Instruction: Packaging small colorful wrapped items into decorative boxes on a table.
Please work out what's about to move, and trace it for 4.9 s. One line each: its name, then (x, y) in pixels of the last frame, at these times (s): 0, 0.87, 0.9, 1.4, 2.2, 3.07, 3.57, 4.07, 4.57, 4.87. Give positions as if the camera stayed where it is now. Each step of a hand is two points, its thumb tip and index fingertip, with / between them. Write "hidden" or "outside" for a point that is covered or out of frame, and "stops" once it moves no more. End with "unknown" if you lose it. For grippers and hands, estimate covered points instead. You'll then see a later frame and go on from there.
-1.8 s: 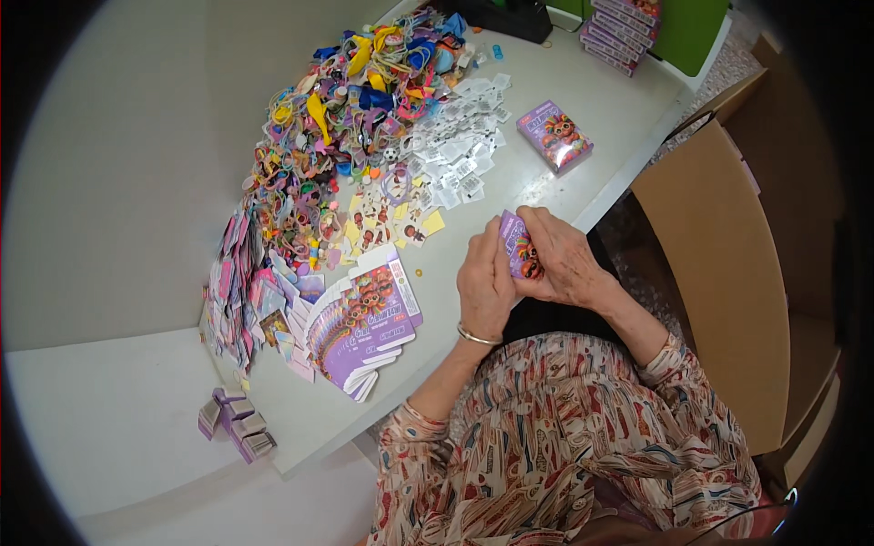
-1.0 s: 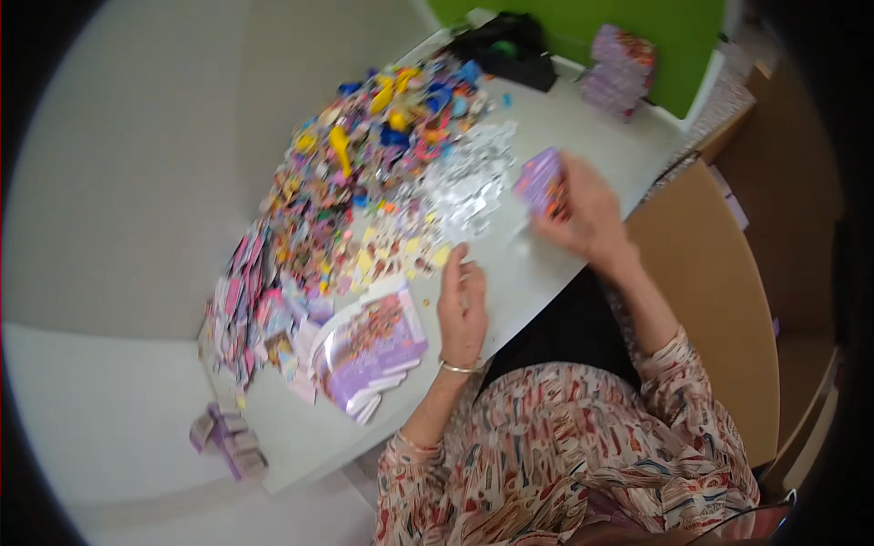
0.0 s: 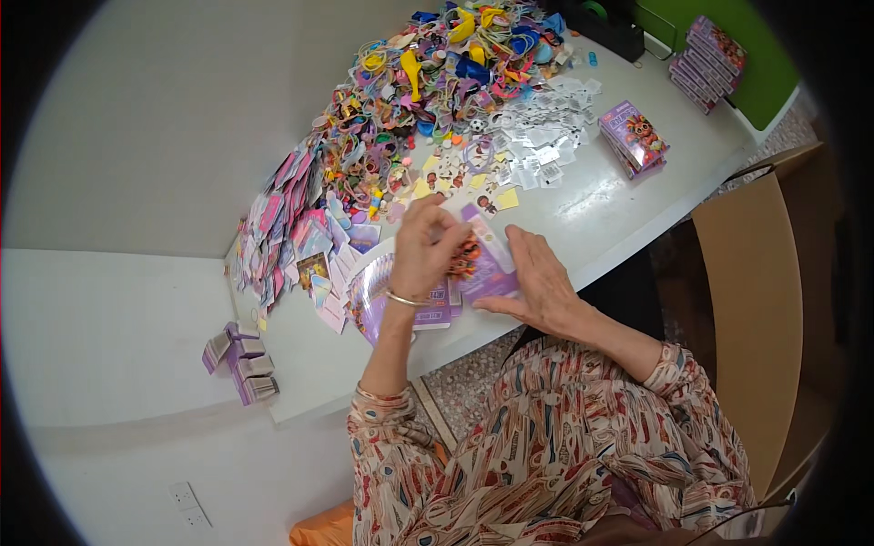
purple printed box: (478, 257) (526, 223) (528, 224) (548, 255) (565, 260) (560, 275) (559, 265) (587, 209) (570, 217) (594, 223)
small doll sticker: hidden hidden hidden (483, 206) (483, 206) (483, 206) (483, 206) (483, 206) (495, 193) hidden
left hand: (467, 225)/(453, 228) (503, 225)/(485, 203) (502, 228)/(483, 203) (518, 258)/(517, 232) (551, 283)/(538, 218) (521, 263)/(523, 243) (516, 254)/(519, 234) (499, 221)/(480, 196) (488, 195)/(482, 194) (540, 199)/(537, 192)
right hand: (484, 304)/(511, 229) (523, 265)/(544, 206) (526, 264)/(546, 206) (545, 283)/(536, 249) (555, 293)/(544, 261) (557, 308)/(549, 274) (569, 291)/(557, 235) (584, 242)/(595, 176) (588, 249)/(587, 187) (602, 261)/(611, 197)

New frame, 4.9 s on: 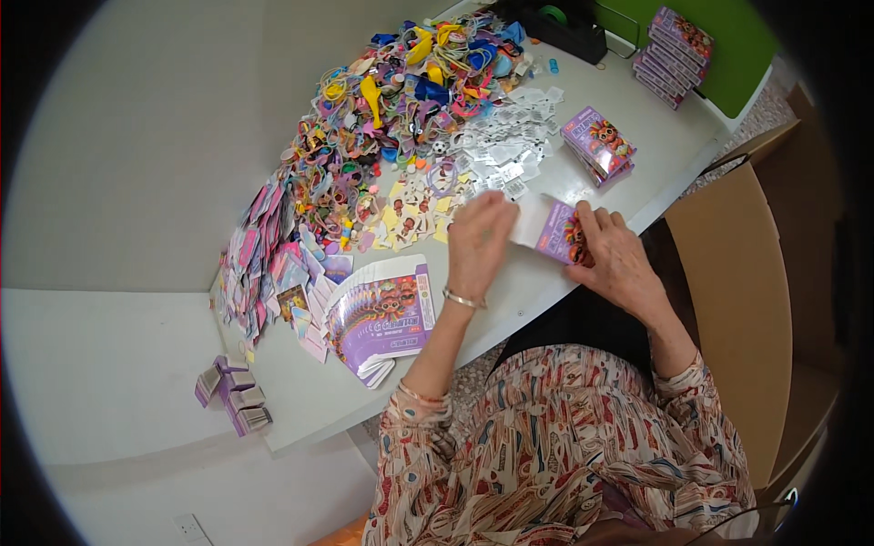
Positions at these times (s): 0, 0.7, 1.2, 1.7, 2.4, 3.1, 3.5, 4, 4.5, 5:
purple printed box: (567, 235) (599, 221) (595, 221) (542, 223) (531, 231) (516, 237) (521, 235) stops
blue picture card: hidden hidden hidden hidden hidden (451, 217) (454, 227) (468, 222) (483, 226) hidden
left hand: (511, 215)/(508, 208) (507, 184)/(501, 177) (505, 181)/(497, 173) (512, 210)/(509, 205) (356, 258)/(335, 266) (414, 217)/(413, 215) (427, 227)/(424, 231) (440, 223)/(434, 231) (465, 222)/(457, 220) (471, 225)/(477, 212)
right hand: (579, 271)/(583, 206) (607, 260)/(623, 199) (604, 261)/(619, 199) (556, 261)/(560, 201) (542, 266)/(549, 202) (528, 269)/(535, 213) (532, 269)/(539, 212) (539, 261)/(542, 202) stops

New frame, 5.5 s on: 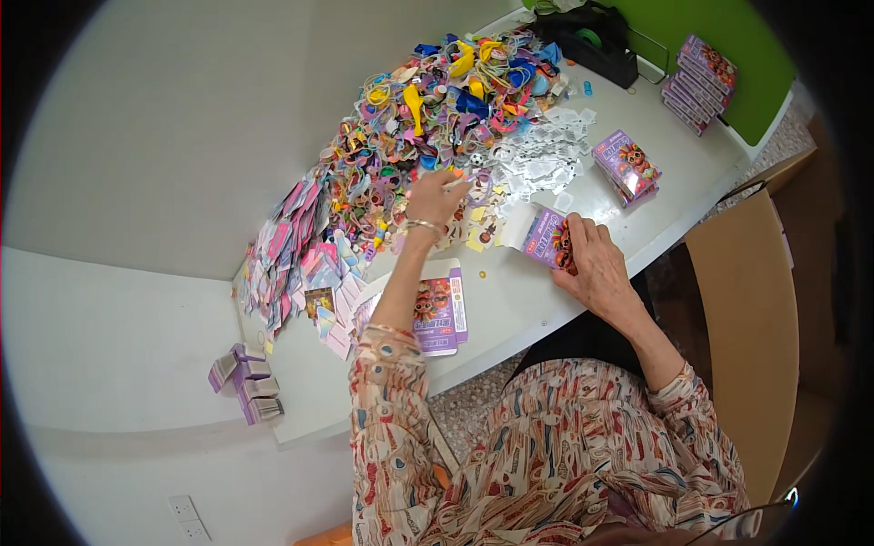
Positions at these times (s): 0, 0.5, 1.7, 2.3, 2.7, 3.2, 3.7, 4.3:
purple printed box: (552, 240) (550, 237) (546, 228) (555, 229) (559, 230) (564, 227) (563, 232) (565, 240)
purple hair tie with ball charm: (478, 184) (481, 168) (517, 205) (538, 197) (539, 201) (541, 205) (546, 206) hidden
left hand: (463, 186)/(455, 181) (469, 158)/(466, 151) (515, 169)/(511, 161) (531, 199)/(524, 187) (542, 207)/(544, 187) (532, 218)/(533, 205) (545, 228)/(521, 190) (556, 244)/(554, 223)
right hand: (566, 276)/(576, 217) (561, 273)/(570, 221) (557, 262)/(569, 221) (555, 263)/(575, 216) (558, 260)/(577, 214) (558, 257)/(583, 214) (550, 259)/(586, 196) (553, 262)/(570, 207)

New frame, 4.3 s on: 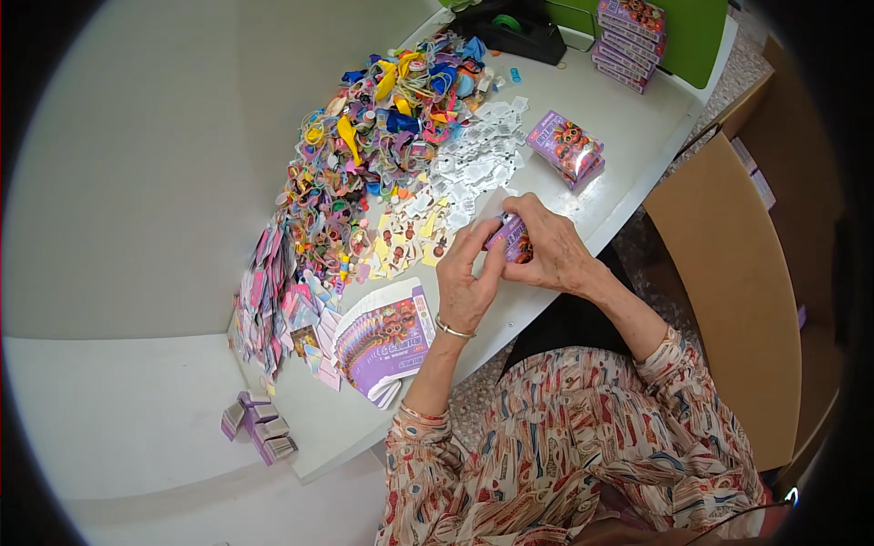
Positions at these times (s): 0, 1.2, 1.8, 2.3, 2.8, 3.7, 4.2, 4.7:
purple printed box: (565, 143) (565, 143) (565, 143) hidden hidden (551, 181) (563, 204) hidden
purple printed box: (512, 239) (512, 248) (518, 243) (544, 139) (560, 129) (566, 161) (579, 188) (557, 133)
left hand: (503, 245)/(497, 224) (492, 243)/(490, 230) (507, 262)/(494, 225) (499, 276)/(469, 241) (455, 307)/(440, 283) (531, 203)/(526, 185) (553, 223)/(544, 208) (538, 301)/(523, 271)
right hand: (505, 262)/(509, 205) (509, 271)/(513, 212) (508, 261)/(511, 201) (532, 164)/(554, 98) (551, 154)/(562, 94) (559, 203)/(564, 129) (570, 225)/(576, 153) (549, 149)/(566, 99)

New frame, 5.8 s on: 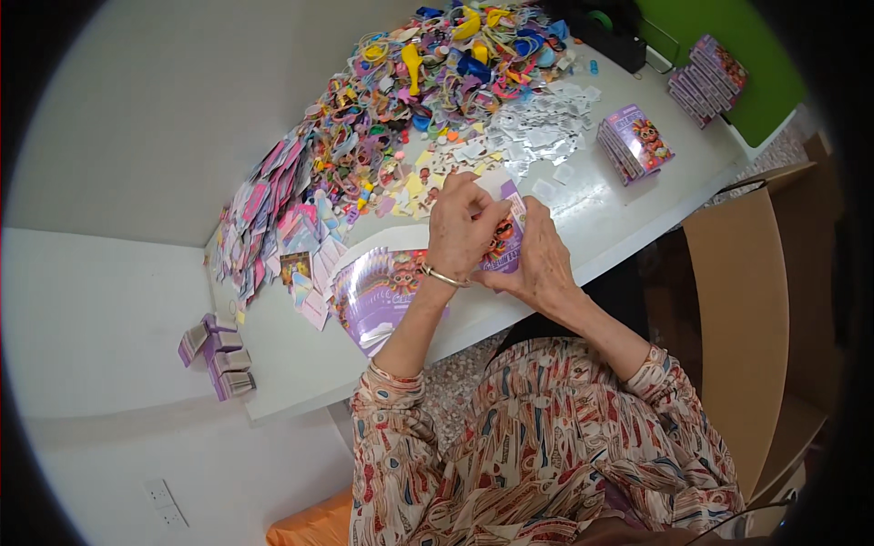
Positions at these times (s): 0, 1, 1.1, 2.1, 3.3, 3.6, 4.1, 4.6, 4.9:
purple printed box: (501, 232) (546, 255) (547, 256) (553, 265) (551, 277) (556, 273) (573, 236) (585, 213) (596, 221)
small doll sticker: hidden hidden hidden (482, 200) (482, 200) (482, 200) (482, 200) (482, 198) (517, 186)
left hand: (505, 208)/(486, 211) (511, 257)/(514, 223) (514, 255)/(516, 213) (514, 249)/(520, 236) (511, 270)/(513, 252) (518, 276)/(518, 250) (531, 239)/(541, 228) (482, 207)/(471, 195) (501, 196)/(497, 193)
right hand: (479, 278)/(525, 199) (543, 291)/(535, 250) (544, 293)/(536, 252) (550, 297)/(544, 258) (550, 307)/(545, 270) (551, 302)/(546, 267) (565, 285)/(571, 196) (588, 249)/(602, 185) (604, 255)/(611, 192)

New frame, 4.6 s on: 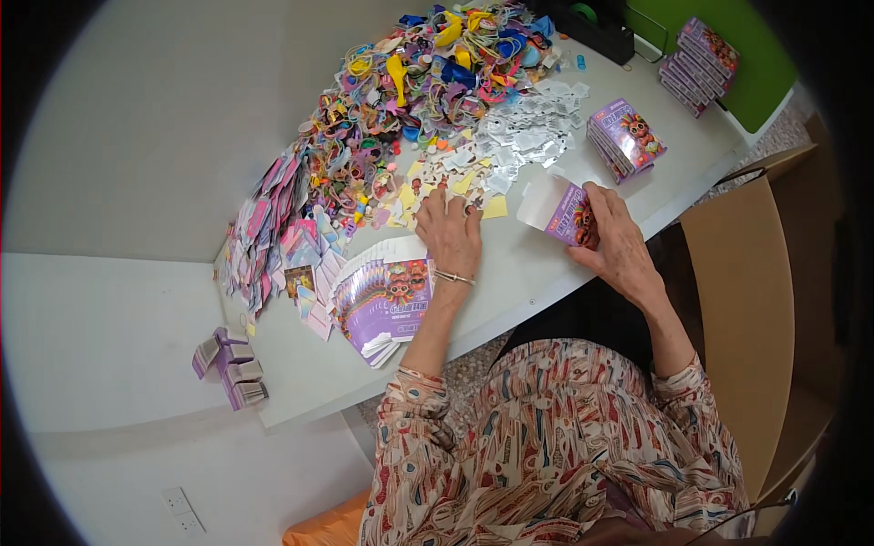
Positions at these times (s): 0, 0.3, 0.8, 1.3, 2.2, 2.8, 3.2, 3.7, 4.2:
purple printed box: (572, 216) (584, 224) (618, 226) (624, 227) (533, 214) (525, 218) (522, 218) (515, 213) (515, 211)
small doll sticker: (472, 206) (502, 194) hidden hidden hidden hidden hidden hidden hidden
hair tie with yellow charm: hidden hidden hidden hidden hidden hidden (372, 176) (456, 170) (484, 182)
left hand: (474, 214)/(462, 203) (489, 204)/(485, 201) (531, 199)/(522, 186) (550, 177)/(547, 172) (384, 194)/(383, 187) (377, 188)/(371, 188) (369, 178)/(360, 175) (444, 164)/(440, 154) (478, 184)/(471, 171)
right hand: (580, 251)/(590, 185) (598, 255)/(600, 191) (631, 266)/(641, 202) (633, 266)/(646, 203) (536, 251)/(547, 185) (527, 254)/(540, 188) (527, 253)/(535, 190) stops

